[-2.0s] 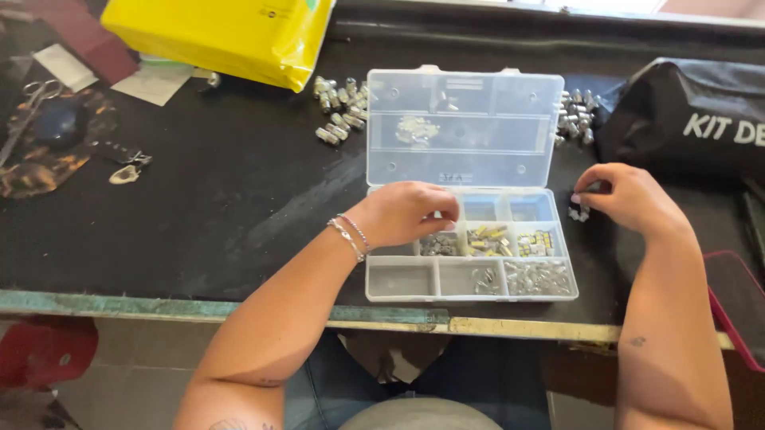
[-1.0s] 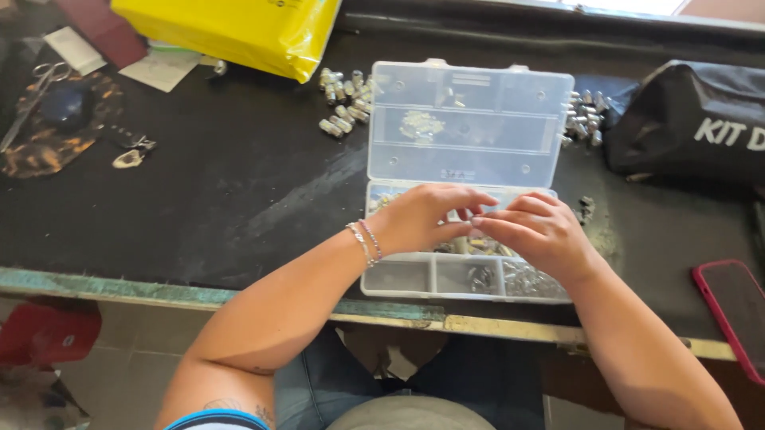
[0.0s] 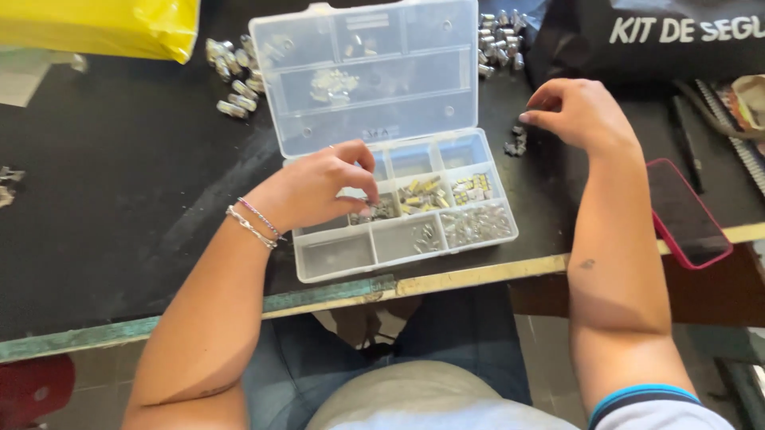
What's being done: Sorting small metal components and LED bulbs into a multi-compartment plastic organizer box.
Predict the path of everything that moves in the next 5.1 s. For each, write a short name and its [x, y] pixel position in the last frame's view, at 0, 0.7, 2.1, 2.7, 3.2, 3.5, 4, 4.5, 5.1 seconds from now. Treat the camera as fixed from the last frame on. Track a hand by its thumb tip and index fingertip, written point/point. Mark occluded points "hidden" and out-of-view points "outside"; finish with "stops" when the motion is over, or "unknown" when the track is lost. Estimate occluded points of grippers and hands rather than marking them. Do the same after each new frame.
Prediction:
small grey metal component: hidden hidden hidden [506, 145] [502, 109] [445, 166] [426, 182] hidden hidden
left hand: [368, 209]/[370, 209] [378, 194]/[369, 202] [374, 207]/[368, 209] [372, 203]/[364, 202] [391, 195]/[371, 190] [414, 196]/[407, 175] [421, 191]/[409, 188] [386, 205]/[372, 205] [382, 206]/[373, 201]
right hand: [524, 119]/[532, 113] [520, 122]/[517, 122] [516, 135]/[525, 123] [508, 152]/[506, 147] [508, 112]/[503, 109] [437, 176]/[439, 157] [428, 194]/[430, 176] [544, 121]/[530, 115] [535, 138]/[520, 136]

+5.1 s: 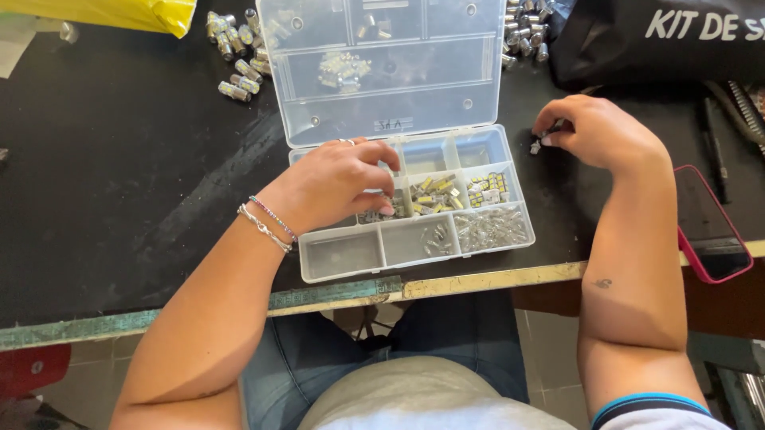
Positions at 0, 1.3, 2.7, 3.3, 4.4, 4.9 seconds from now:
small grey metal component: [539, 140] [402, 183] hidden hidden hidden hidden
small grey metal component: [534, 149] [534, 149] [446, 191] hidden hidden hidden
left hand: [391, 206]/[382, 200] [402, 190]/[396, 186] [433, 207]/[446, 187] [394, 218]/[393, 203] [397, 373]/[450, 352] outside/[488, 417]
right hand: [555, 139]/[539, 136] [487, 143]/[488, 113] [449, 202]/[450, 164] [473, 155]/[480, 107] [500, 108]/[499, 61] [500, 109]/[503, 62]

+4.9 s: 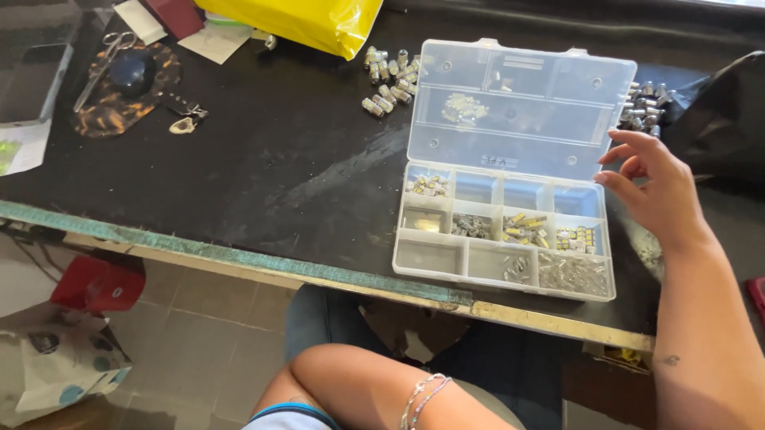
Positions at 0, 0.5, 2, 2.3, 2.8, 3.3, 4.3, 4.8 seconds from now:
handful of silver LED bulbs: hidden hidden hidden hidden [380, 8] [388, 126] [476, 181] [473, 181]
left hand: [503, 427]/[542, 427] [409, 109]/[407, 102] [506, 116]/[498, 108] [501, 98]/[485, 88] outside [389, 87]/[405, 113] [505, 187]/[492, 194] [498, 197]/[490, 188]
right hand: [598, 177]/[611, 137] [616, 159]/[635, 133] [616, 161]/[623, 136] [617, 160]/[627, 135] [622, 148]/[627, 129] [636, 148]/[645, 132] [500, 187]/[506, 176] [501, 192]/[502, 178]

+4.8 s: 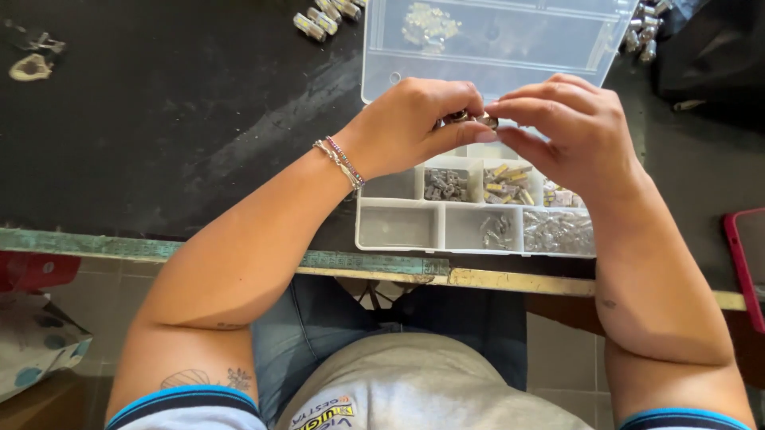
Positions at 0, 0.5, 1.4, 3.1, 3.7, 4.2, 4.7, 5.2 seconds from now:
handful of silver LED bulbs: [454, 117] [454, 120] [444, 112] [441, 137] [447, 108] [465, 137] [399, 153] [390, 167]
silver LED bulb: [488, 122] [487, 126] [545, 70] hidden [558, 55] [486, 136] hidden hidden
left hand: [487, 137]/[475, 124] [487, 141]/[474, 130] [478, 128]/[474, 107] [464, 151]/[421, 136] [465, 116]/[464, 94] [482, 142]/[475, 120] [404, 171]/[387, 165] [389, 180]/[369, 172]
right hand: [488, 129]/[491, 111] [486, 136]/[485, 117] [533, 76]/[554, 57] outside/[720, 59] [549, 60]/[563, 50] [486, 145]/[493, 126] [490, 118]/[494, 105] [490, 119]/[494, 109]

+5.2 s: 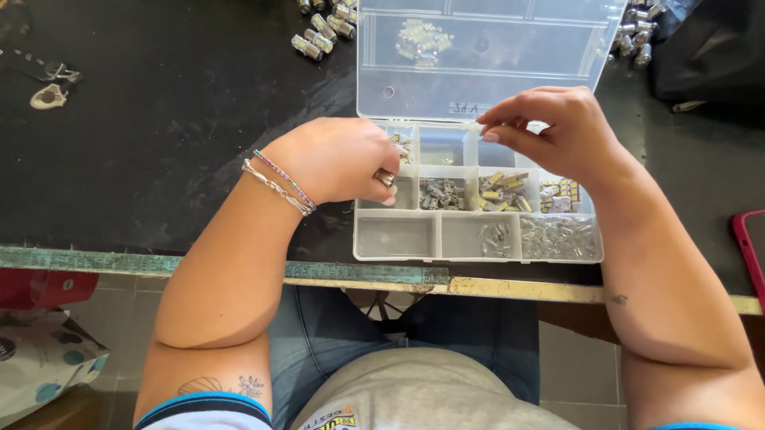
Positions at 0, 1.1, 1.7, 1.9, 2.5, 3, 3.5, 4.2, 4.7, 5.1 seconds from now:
handful of silver LED bulbs: [385, 178] [395, 153] [370, 172] [368, 171] [369, 171] [370, 173] [385, 159] [411, 121] [418, 132] [392, 148]
silver LED bulb: hidden [411, 171] [376, 189] [376, 188] [377, 188] [377, 190] [399, 170] [436, 137] [437, 144] [409, 166]
left hand: [385, 191]/[365, 183] [411, 179]/[391, 173] [368, 195]/[370, 192] [367, 195]/[368, 191] [368, 196]/[362, 190] [372, 199]/[354, 192] [397, 184]/[384, 178] [431, 140]/[442, 126] [427, 148]/[438, 136] [409, 181]/[400, 168]
right hand: [481, 128]/[484, 118] [609, 33]/[579, 49] [596, 38]/[569, 55] [590, 41]/[564, 57] [593, 41]/[567, 56] [602, 37]/[573, 54] [612, 38]/[576, 52] outside/[691, 44] [756, 27]/[644, 52] [730, 29]/[626, 55]

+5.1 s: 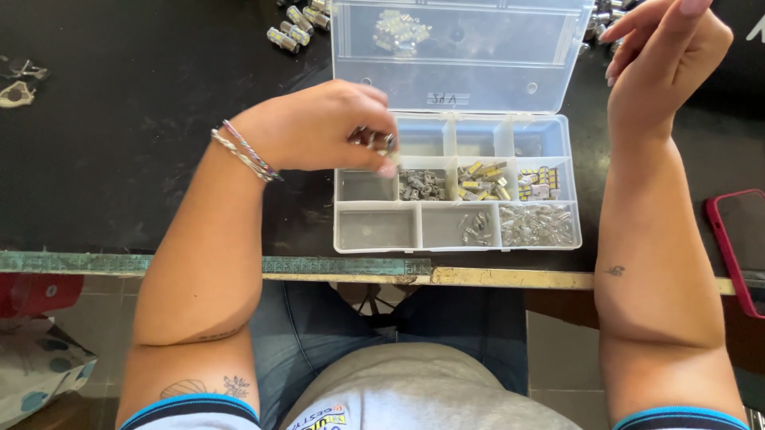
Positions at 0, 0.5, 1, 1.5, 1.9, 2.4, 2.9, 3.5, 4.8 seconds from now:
handful of silver LED bulbs: [374, 140] [369, 158] [420, 151] [381, 88] [337, 66] [329, 67] [291, 44] [380, 75] [380, 169]
silver LED bulb: [392, 158] [379, 184] stops
silver LED bulb: hidden hidden [446, 150] [569, 46] [610, 24] outside outside outside hidden
left hand: [392, 172]/[383, 160] [378, 186]/[369, 180] [459, 179]/[416, 170] [413, 109]/[435, 81] [351, 5]/[363, 26] [353, 11]/[358, 29] [308, 3]/[303, 44] [406, 91]/[348, 90] [368, 179]/[397, 167]
right hand: [699, 13]/[603, 42] [573, 52]/[533, 83] [456, 172]/[448, 137] [547, 63]/[572, 42] outside outside outside outside/[647, 12] outside/[639, 15]

